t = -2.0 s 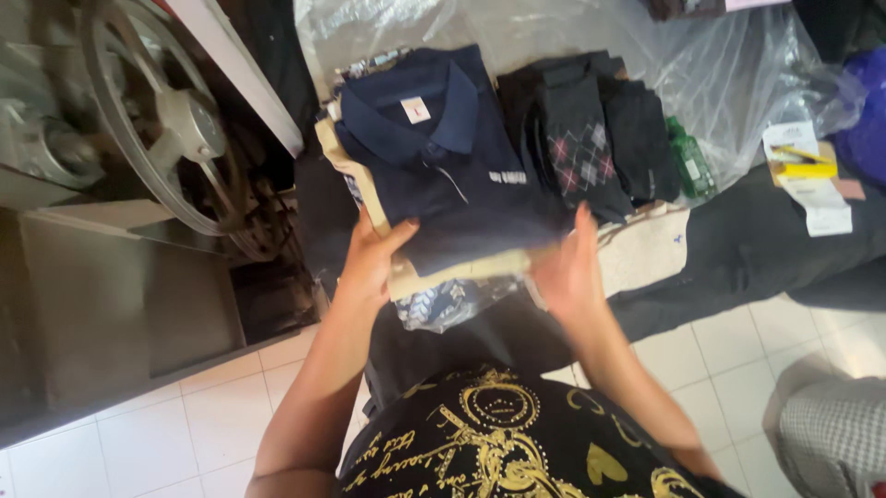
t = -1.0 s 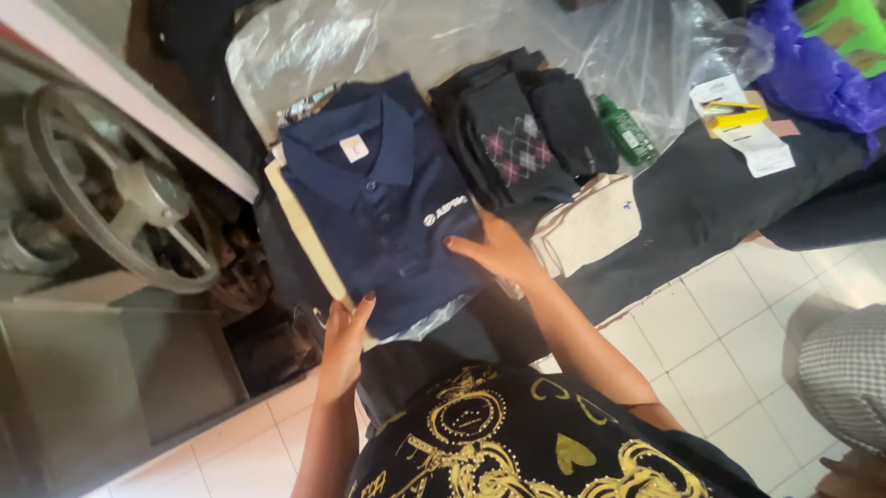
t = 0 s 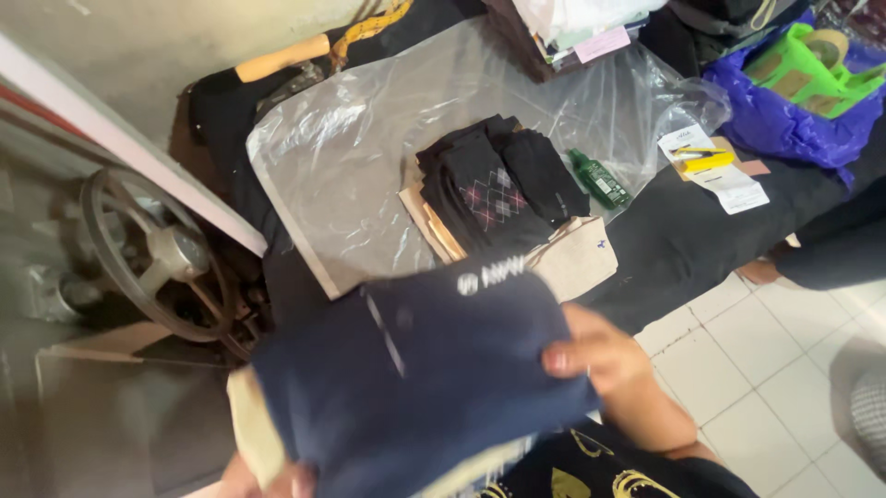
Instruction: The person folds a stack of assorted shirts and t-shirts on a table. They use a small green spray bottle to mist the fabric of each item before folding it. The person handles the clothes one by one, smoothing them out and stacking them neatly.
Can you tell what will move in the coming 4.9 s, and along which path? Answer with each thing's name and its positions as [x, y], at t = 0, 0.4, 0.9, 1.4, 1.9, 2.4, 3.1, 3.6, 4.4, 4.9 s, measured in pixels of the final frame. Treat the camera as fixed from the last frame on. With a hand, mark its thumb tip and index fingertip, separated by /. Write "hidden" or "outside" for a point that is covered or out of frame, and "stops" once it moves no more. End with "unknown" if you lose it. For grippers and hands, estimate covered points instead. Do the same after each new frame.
stack of folded shirts with navy polo: [415, 376] [486, 174] [483, 221] [450, 243] [451, 236] [451, 236] [451, 236] [468, 218] stops
small green spray bottle: [598, 180] [598, 180] [598, 180] [598, 180] [598, 180] [542, 154] [565, 164] [565, 166] [547, 179] [544, 181]
left hand: [294, 365]/[297, 339] [407, 291]/[413, 277] [461, 302]/[460, 292] [435, 328]/[409, 321] [455, 220]/[423, 191] [460, 220]/[423, 191] [505, 174]/[477, 140] [473, 141]/[481, 114] [463, 139]/[462, 115] [464, 136]/[461, 113]
right hand: [558, 356]/[512, 323] [619, 192]/[601, 158] [567, 251]/[561, 234] [552, 267]/[546, 232] [452, 225]/[445, 183] [522, 181]/[525, 154] [539, 183]/[528, 151] [528, 186]/[519, 153] [524, 198]/[516, 172] [526, 197]/[518, 168]

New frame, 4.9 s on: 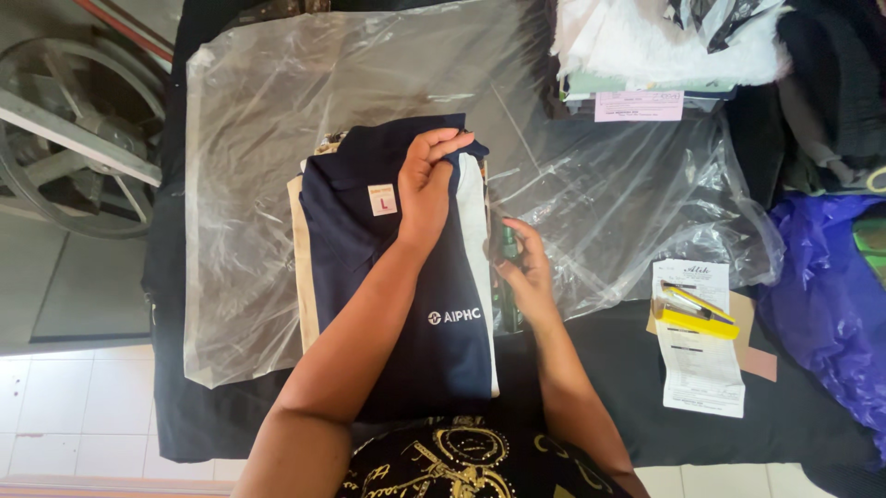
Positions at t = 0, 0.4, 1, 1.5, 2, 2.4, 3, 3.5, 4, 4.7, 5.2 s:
stack of folded shirts with navy polo: [399, 270] [398, 274] [397, 300] stops
small green spray bottle: [508, 270] [508, 274] [506, 255] [475, 268] [379, 267] [386, 328] [492, 305] [494, 283] stops
left hand: [448, 163]/[454, 133] [451, 160]/[450, 128] [310, 246]/[289, 220] [291, 228]/[281, 197] [287, 233]/[302, 209] [281, 231]/[298, 208] [292, 236]/[298, 204] [317, 245]/[299, 199] [313, 238]/[299, 200] [266, 240]/[245, 199] [281, 232]/[259, 197]
right hand: [499, 264]/[507, 225] [495, 267]/[504, 228] [497, 252]/[509, 212] [467, 270]/[474, 232] [377, 268]/[368, 229] [377, 325]/[366, 292] [474, 306]/[493, 254] [431, 238]/[453, 187] [476, 286]/[502, 253] [394, 244]/[424, 195] [306, 289]/[302, 237]

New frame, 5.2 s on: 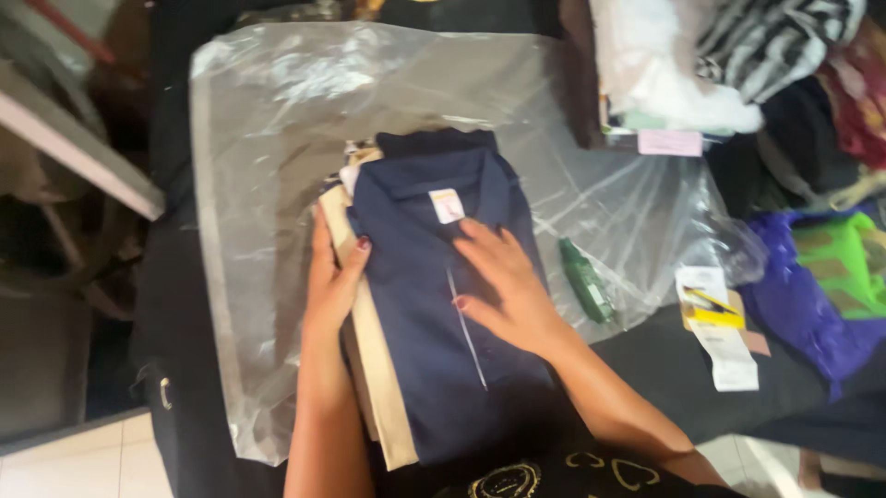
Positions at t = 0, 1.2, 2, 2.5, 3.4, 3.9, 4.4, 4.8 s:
stack of folded shirts with navy polo: [443, 297] [443, 297] [443, 297] [443, 297] [472, 270] [470, 279] [462, 281] [464, 288]
small green spray bottle: [587, 282] [563, 357] [554, 441] [532, 486] [554, 430] [542, 430] [523, 453] [516, 442]
left hand: [367, 241]/[321, 201] [354, 221]/[323, 170] [336, 219]/[324, 174] [445, 357]/[412, 292] [499, 353]/[486, 302] [500, 368]/[502, 318] [479, 378]/[507, 330] [468, 400]/[503, 358]
right hand: [463, 298]/[466, 242] [543, 374]/[556, 313] [530, 437]/[573, 392] [507, 473]/[553, 426] [525, 413]/[568, 382] [518, 409]/[550, 379] [498, 433]/[539, 401] [495, 420]/[533, 394]

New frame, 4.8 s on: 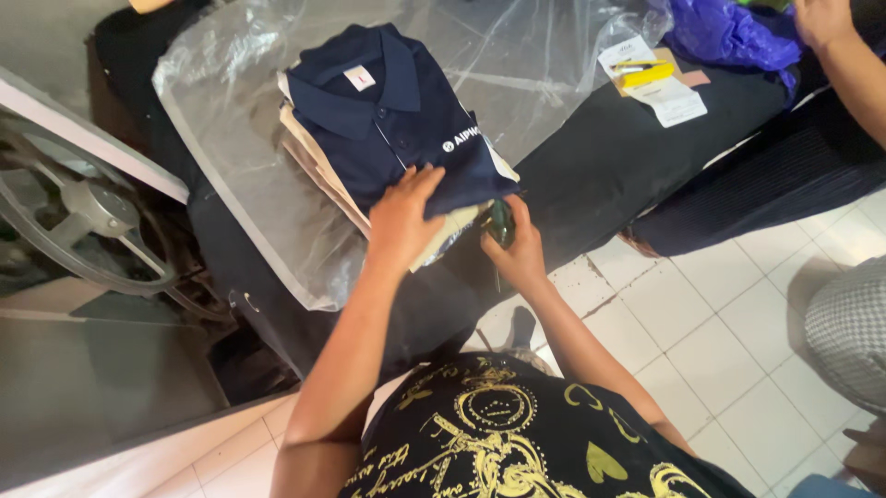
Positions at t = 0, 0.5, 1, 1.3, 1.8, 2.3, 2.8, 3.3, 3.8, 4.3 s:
small green spray bottle: [501, 231] [500, 241] [512, 220] [524, 237] [526, 177] [530, 102] [530, 102] [530, 102] [530, 102] [543, 114]
left hand: [441, 215]/[442, 164] [440, 213]/[444, 160] [434, 211]/[420, 165] [458, 265]/[427, 203] [474, 223]/[446, 181] [395, 180]/[367, 163] [424, 223]/[376, 222] [409, 213]/[365, 208] [398, 246]/[364, 232] [382, 239]/[359, 218]
right hand: [487, 233]/[503, 195] [483, 248]/[499, 205] [501, 227]/[520, 186] [510, 230]/[528, 192] [515, 184]/[531, 134] [467, 131]/[464, 89] [417, 109]/[402, 73] [455, 134]/[439, 99] [473, 154]/[467, 123] [522, 174]/[535, 137]

